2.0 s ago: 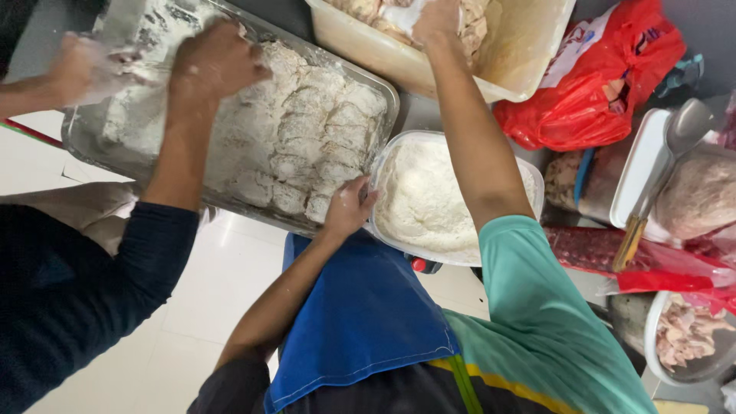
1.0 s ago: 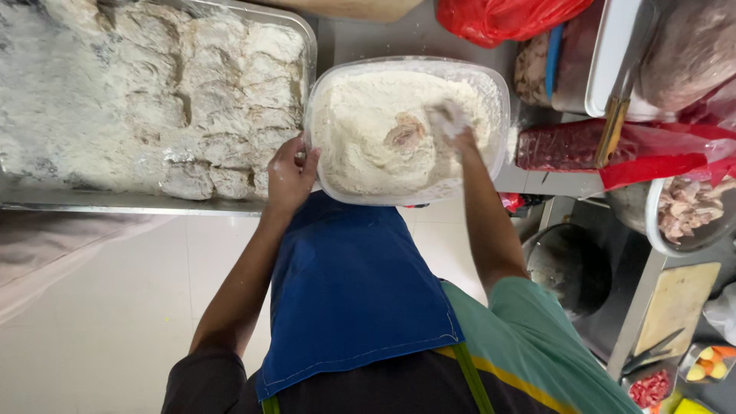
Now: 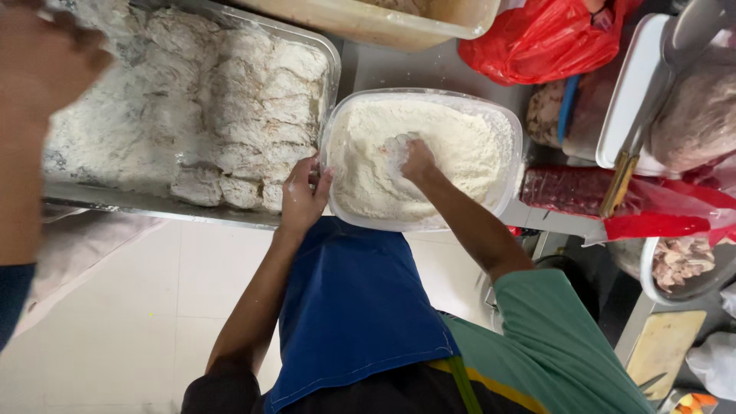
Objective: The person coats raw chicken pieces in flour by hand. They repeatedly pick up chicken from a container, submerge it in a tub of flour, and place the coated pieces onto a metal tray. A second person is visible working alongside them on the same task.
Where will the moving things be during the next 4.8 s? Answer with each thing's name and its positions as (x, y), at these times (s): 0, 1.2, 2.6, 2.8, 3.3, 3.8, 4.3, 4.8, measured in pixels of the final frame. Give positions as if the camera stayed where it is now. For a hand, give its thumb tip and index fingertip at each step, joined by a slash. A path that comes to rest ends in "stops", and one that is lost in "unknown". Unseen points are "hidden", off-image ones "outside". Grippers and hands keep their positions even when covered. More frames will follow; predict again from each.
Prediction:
chicken piece: (397, 152) (411, 135) (399, 134) (406, 125) (414, 139) (398, 135) (396, 146) (407, 134)
right hand: (404, 166)/(404, 152) (412, 155)/(425, 127) (411, 155)/(412, 148) (407, 143)/(410, 127) (420, 159)/(417, 135) (386, 156)/(397, 133) (386, 166)/(390, 139) (403, 145)/(410, 124)

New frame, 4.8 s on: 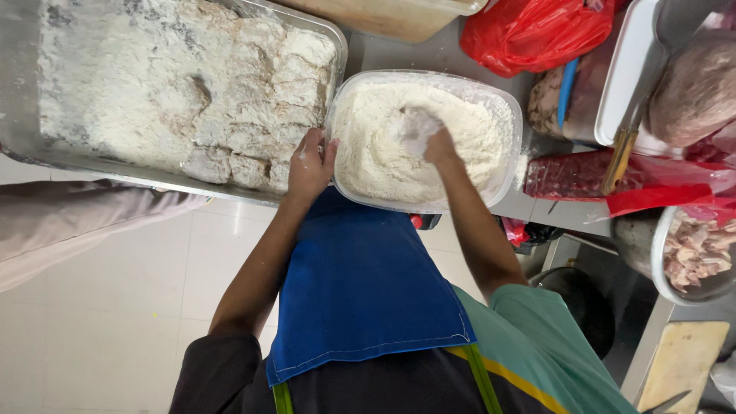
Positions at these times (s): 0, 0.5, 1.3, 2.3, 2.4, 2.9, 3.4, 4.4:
chicken piece: (412, 123) (422, 131) (397, 95) hidden hidden hidden hidden hidden
chicken piece: hidden hidden hidden hidden outside outside outside (416, 132)
left hand: (336, 141)/(323, 133) (334, 142)/(322, 135) (336, 154)/(325, 139) (333, 157)/(325, 132) (331, 154)/(325, 131) (328, 150)/(326, 129) (340, 141)/(332, 128) (336, 128)/(328, 115)
right hand: (408, 133)/(415, 113) (413, 144)/(428, 144) (380, 102)/(380, 95) outside outside outside outside (423, 149)/(427, 131)

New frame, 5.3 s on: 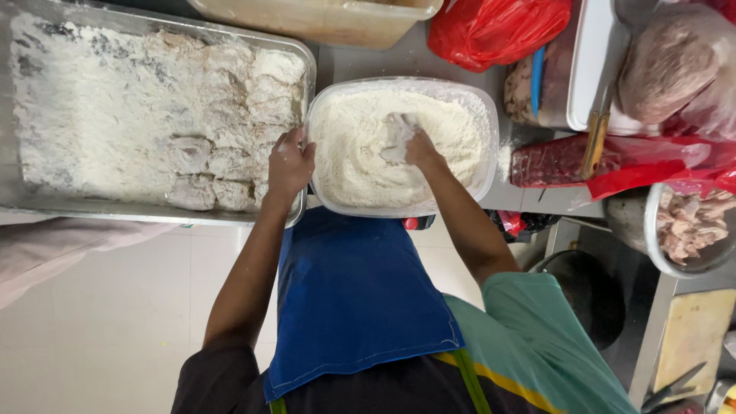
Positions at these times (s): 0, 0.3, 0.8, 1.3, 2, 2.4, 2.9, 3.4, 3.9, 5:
chicken piece: (397, 133) (396, 139) (376, 126) (397, 130) (390, 125) (388, 125) (384, 128) (391, 119) (396, 122) (400, 134)
left hand: (313, 145)/(303, 130) (311, 141)/(301, 126) (302, 138)/(291, 121) (523, 193)/(555, 164) (608, 218)/(642, 217) (604, 198)/(651, 194) (606, 190)/(653, 180) (559, 182)/(609, 161) (360, 162)/(385, 138) (319, 146)/(314, 125)
right hand: (395, 151)/(391, 116) (389, 157)/(392, 131) (380, 144)/(382, 139) (381, 147)/(383, 143) (391, 149)/(392, 146) (390, 148)/(392, 145) (388, 148)/(391, 144) (393, 139)/(394, 129) (407, 138)/(403, 111) (398, 138)/(400, 127)

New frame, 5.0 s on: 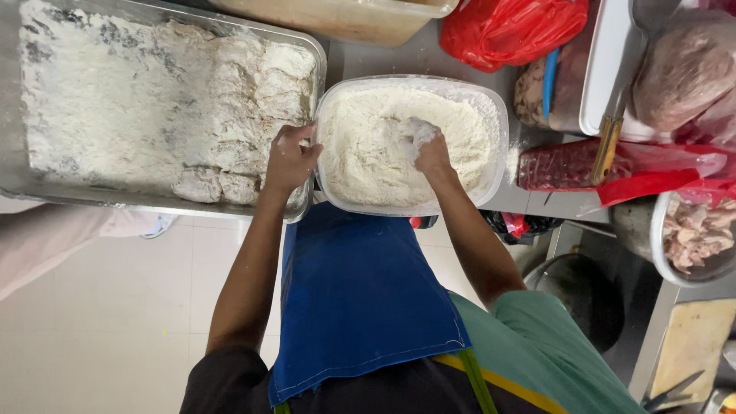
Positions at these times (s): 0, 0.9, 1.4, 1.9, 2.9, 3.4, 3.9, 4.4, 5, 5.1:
left hand: (319, 146)/(315, 123) (345, 143)/(333, 103) (340, 111)/(325, 86) (323, 135)/(312, 119) (318, 136)/(306, 123) (320, 137)/(308, 123) (320, 137)/(308, 123) (315, 145)/(307, 142) (317, 143)/(305, 130) (318, 142)/(305, 128)
right hand: (402, 138)/(404, 127) (413, 157)/(415, 129) (412, 141)/(418, 117) (401, 131)/(405, 116) (388, 144)/(384, 126) (406, 151)/(400, 132) (398, 149)/(394, 128) (387, 142)/(380, 128) (390, 130)/(396, 117) (392, 142)/(397, 125)

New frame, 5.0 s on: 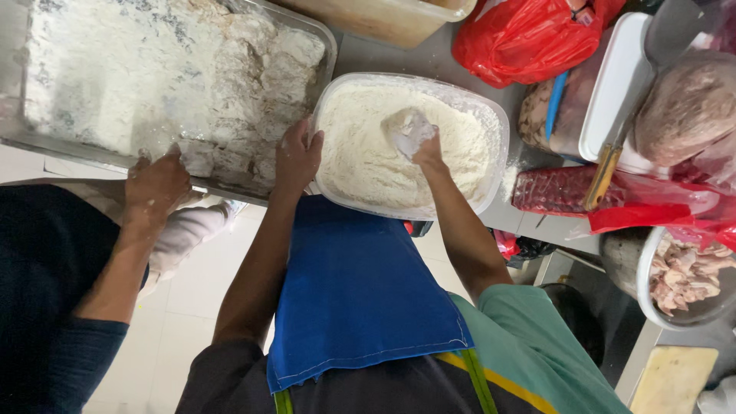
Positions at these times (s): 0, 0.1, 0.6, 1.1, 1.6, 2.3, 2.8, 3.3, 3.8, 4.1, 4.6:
chicken piece: (404, 127) (408, 133) (401, 139) (410, 139) (410, 139) (197, 28) (179, 30) (179, 30) (179, 30) (179, 30) hidden
chicken piece: hidden hidden hidden hidden hidden hidden hidden outside (367, 156) (367, 156) (356, 154)
left hand: (322, 134)/(311, 121) (323, 133)/(311, 119) (320, 136)/(310, 123) (316, 135)/(305, 126) (323, 139)/(311, 121) (309, 136)/(299, 112) (307, 139)/(299, 118) (306, 135)/(299, 113) (306, 141)/(300, 122) (309, 141)/(301, 122) (376, 171)/(366, 134)
right hand: (394, 132)/(401, 120) (395, 143)/(402, 127) (402, 151)/(400, 129) (403, 153)/(403, 127) (402, 148)/(407, 132) (210, 43)/(207, 30) outside outside (408, 151)/(405, 132) (400, 143)/(413, 130) (400, 161)/(399, 138)

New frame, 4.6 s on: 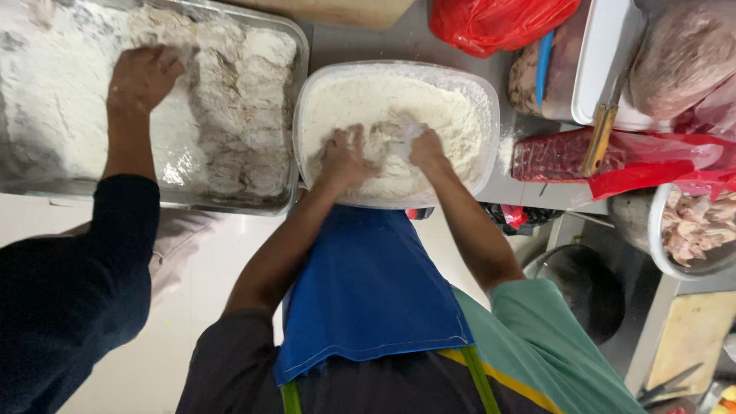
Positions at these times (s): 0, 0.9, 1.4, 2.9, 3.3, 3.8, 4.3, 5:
chicken piece: (351, 145) (349, 128) (362, 129) (369, 118) (360, 134) (359, 139) (356, 136) (359, 118)
chicken piece: (399, 131) (407, 125) (400, 127) (405, 125) (421, 129) (416, 131) (427, 129) (405, 123)
left hand: (372, 162)/(358, 124) (377, 150)/(363, 112) (376, 141)/(364, 119) (378, 125)/(364, 112) (367, 115)/(357, 105) (384, 161)/(382, 129) (373, 156)/(365, 124) (381, 125)/(361, 117)
right hand: (397, 147)/(395, 123) (407, 152)/(404, 134) (391, 144)/(399, 114) (390, 134)/(404, 110) (413, 136)/(419, 119) (409, 135)/(412, 110) (417, 130)/(410, 114) (395, 119)/(400, 114)

